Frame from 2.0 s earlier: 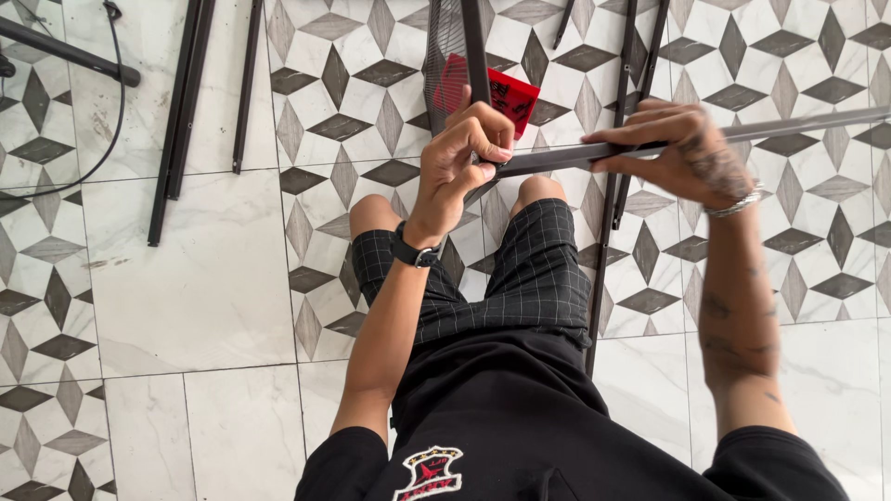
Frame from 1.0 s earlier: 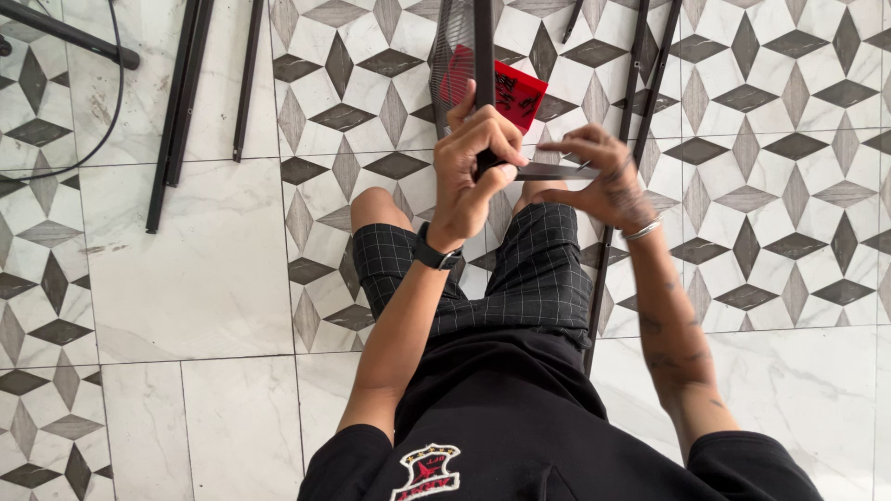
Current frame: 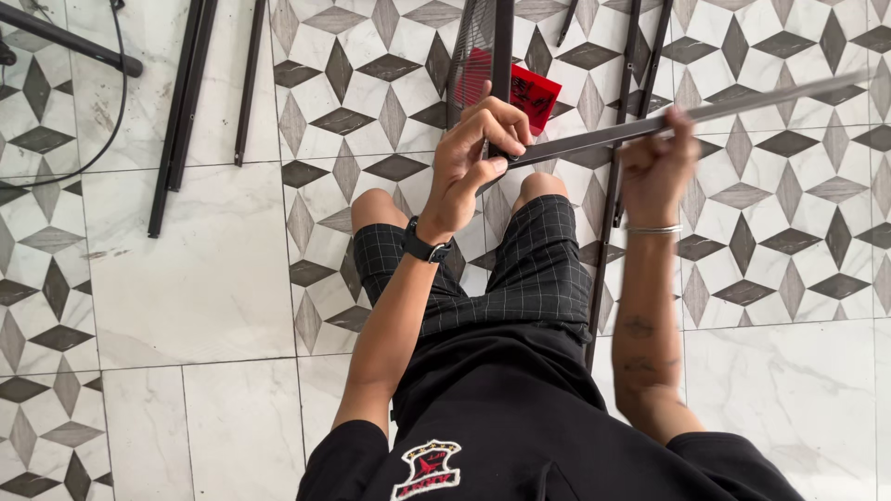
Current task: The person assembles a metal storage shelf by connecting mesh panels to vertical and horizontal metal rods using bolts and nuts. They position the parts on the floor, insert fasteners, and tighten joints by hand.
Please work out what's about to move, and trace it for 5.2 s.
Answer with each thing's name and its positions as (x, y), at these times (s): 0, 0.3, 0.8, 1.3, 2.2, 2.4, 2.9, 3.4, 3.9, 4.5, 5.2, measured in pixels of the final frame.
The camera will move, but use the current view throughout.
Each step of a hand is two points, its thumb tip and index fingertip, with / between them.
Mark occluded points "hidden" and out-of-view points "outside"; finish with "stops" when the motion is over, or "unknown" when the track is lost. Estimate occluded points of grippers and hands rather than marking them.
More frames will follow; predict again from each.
long dark metal rod: (682, 118) (692, 110) (687, 145) (692, 130) (701, 118) (702, 118) (697, 114) (695, 111) (688, 110) (696, 110) (696, 114)
black mesh shelf panel: (483, 58) (477, 55) (468, 65) (459, 56) (459, 53) (456, 49) (446, 49) (436, 40) (463, 42) stops
left hand: (496, 164)/(509, 158) (482, 163)/(505, 138) (477, 159)/(503, 143) (477, 180)/(488, 120) (540, 155)/(518, 118) (530, 153)/(511, 119) (507, 156)/(495, 115) (522, 142)/(487, 111) (527, 145)/(522, 92) (532, 164)/(520, 114) (525, 166)/(521, 124)
right hand: (674, 113)/(667, 136) (724, 88)/(722, 115) (719, 128)/(714, 155) (714, 112)/(713, 148) (734, 98)/(729, 141) (732, 100)/(726, 136) (734, 96)/(726, 136) (738, 87)/(727, 130) (726, 86)/(718, 126) (731, 90)/(725, 131) (729, 93)/(723, 127)

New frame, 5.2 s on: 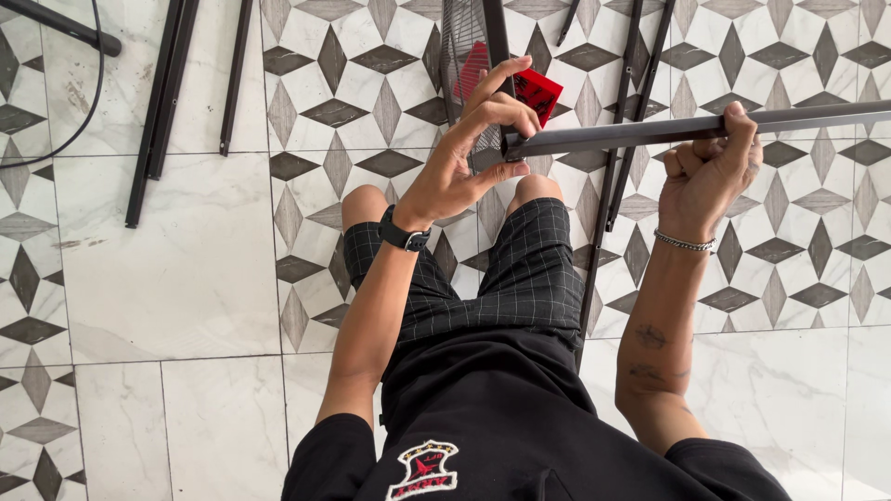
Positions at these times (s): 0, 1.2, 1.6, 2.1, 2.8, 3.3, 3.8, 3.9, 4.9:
long dark metal rod: (703, 128) (700, 125) (697, 121) (697, 116) (699, 117) (685, 111) (689, 121) (683, 148) (703, 142)
black mesh shelf panel: (476, 50) (465, 46) (462, 41) (456, 32) (465, 23) (455, 35) (468, 86) (474, 134) (490, 144)
left hand: (531, 176)/(529, 134) (550, 146)/(532, 117) (540, 133)/(538, 115) (527, 140)/(534, 128) (528, 141)/(527, 144) (523, 143)/(525, 145) (522, 197)/(536, 168) (527, 220)/(541, 193) (532, 186)/(566, 180)
right hand: (738, 109)/(729, 144) (728, 107)/(718, 131) (728, 104)/(717, 131) (720, 103)/(710, 140) (703, 114)/(673, 129) (711, 93)/(703, 130) (697, 104)/(699, 148) (691, 125)/(694, 168) (734, 125)/(723, 170)

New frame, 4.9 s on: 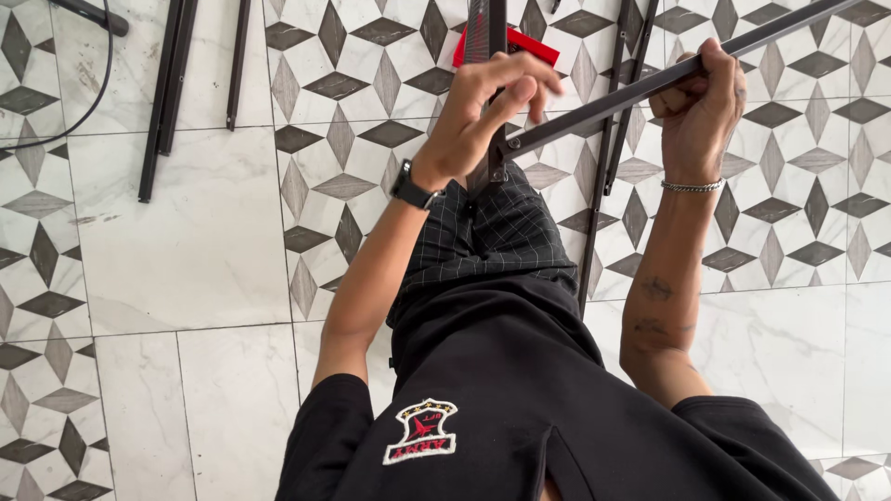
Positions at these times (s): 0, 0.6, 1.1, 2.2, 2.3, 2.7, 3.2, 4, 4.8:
long dark metal rod: (689, 67) (700, 99) (693, 125) (695, 130) (696, 130) (695, 142) (696, 147) (701, 144) (698, 154)
black mesh shelf panel: (486, 39) (486, 39) (486, 39) (479, 54) (485, 52) (488, 59) (490, 61) (492, 73) (489, 78)
left hand: (524, 92)/(558, 98) (629, 141)/(655, 92) (634, 164)/(672, 119) (494, 110)/(550, 103) (508, 107)/(560, 112) (529, 153)/(545, 147) (525, 148)/(539, 149) (521, 175)/(529, 142) (508, 176)/(516, 156)
right hand: (718, 45)/(709, 94) (744, 74)/(729, 112) (743, 98)/(730, 135) (760, 104)/(740, 151) (756, 107)/(737, 158) (753, 115)/(734, 163) (748, 125)/(726, 171) (757, 124)/(735, 167) (742, 135)/(725, 175)

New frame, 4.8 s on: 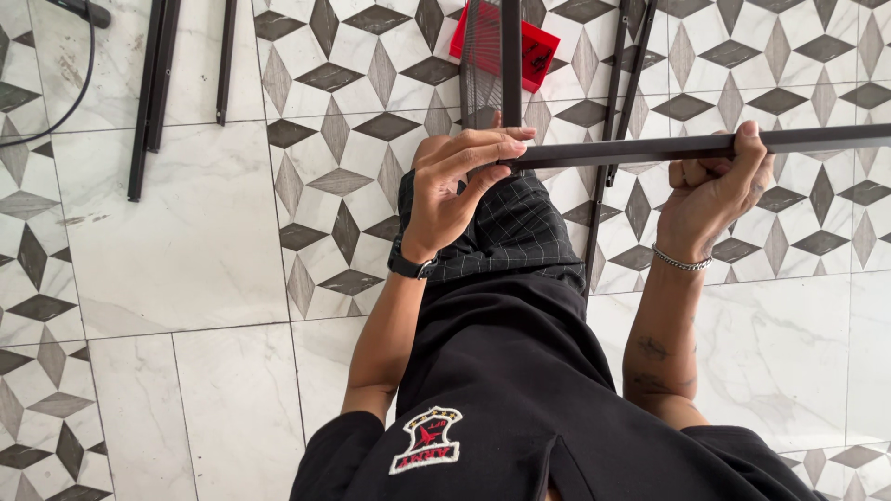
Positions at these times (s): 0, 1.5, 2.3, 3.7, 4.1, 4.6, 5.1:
long dark metal rod: (707, 146) (712, 168) (721, 153) (787, 144) (762, 142) (730, 149) (699, 155)
black mesh shelf panel: (491, 70) (482, 60) (464, 73) stops
left hand: (510, 173)/(520, 152) (508, 179)/(506, 167) (505, 182)/(500, 162) stops
right hand: (755, 126)/(736, 168) (712, 182)/(671, 193) (523, 177)/(517, 153) (553, 185)/(523, 131) (517, 190)/(483, 131) (586, 177)/(539, 112) (623, 181)/(553, 113)

